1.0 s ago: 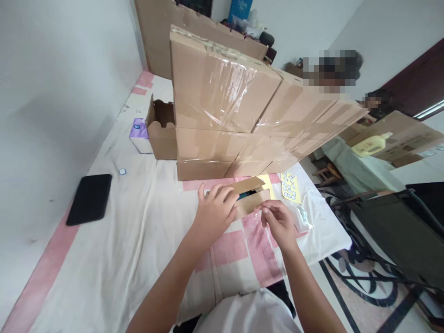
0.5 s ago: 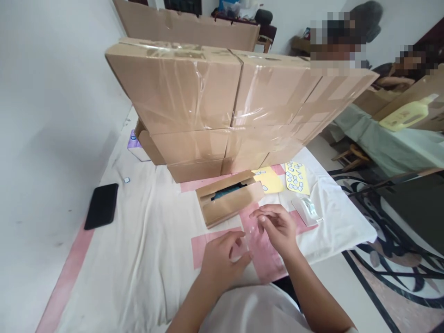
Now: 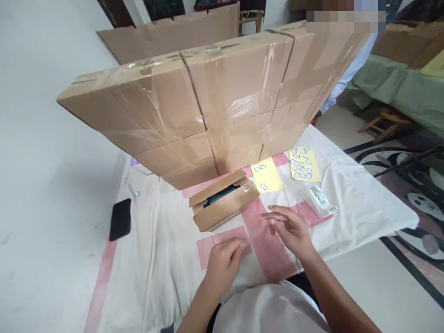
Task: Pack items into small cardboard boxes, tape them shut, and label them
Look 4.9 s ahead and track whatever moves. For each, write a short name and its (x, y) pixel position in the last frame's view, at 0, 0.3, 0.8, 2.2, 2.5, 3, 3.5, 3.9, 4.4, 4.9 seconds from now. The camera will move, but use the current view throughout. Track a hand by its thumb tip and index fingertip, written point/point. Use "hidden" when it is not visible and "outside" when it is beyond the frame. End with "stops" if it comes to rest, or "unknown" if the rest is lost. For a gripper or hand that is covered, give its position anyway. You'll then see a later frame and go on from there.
small brown cardboard box: (224, 200) (224, 200) (224, 200) (238, 197) (236, 197) (231, 198) (230, 198) (231, 195) (239, 196) (239, 194)
clear tape strip: (255, 231) (262, 243) hidden hidden hidden hidden hidden hidden hidden hidden
clear tape strip: hidden hidden hidden hidden hidden hidden hidden hidden (241, 200) (238, 190)
left hand: (242, 242)/(247, 253) (254, 247)/(254, 258) (244, 248)/(242, 255) (216, 186)/(223, 182) (216, 187)/(222, 183) (217, 191)/(223, 186) (217, 195)/(226, 191) (218, 197)/(227, 192) stops
right hand: (269, 220)/(267, 210) (287, 226)/(281, 209) (251, 252)/(251, 258) (224, 187)/(236, 191) (236, 199)/(245, 200) (238, 200)/(244, 205) (239, 203)/(244, 208) (241, 202)/(246, 205) (247, 187)/(248, 191) (237, 178)/(240, 180)

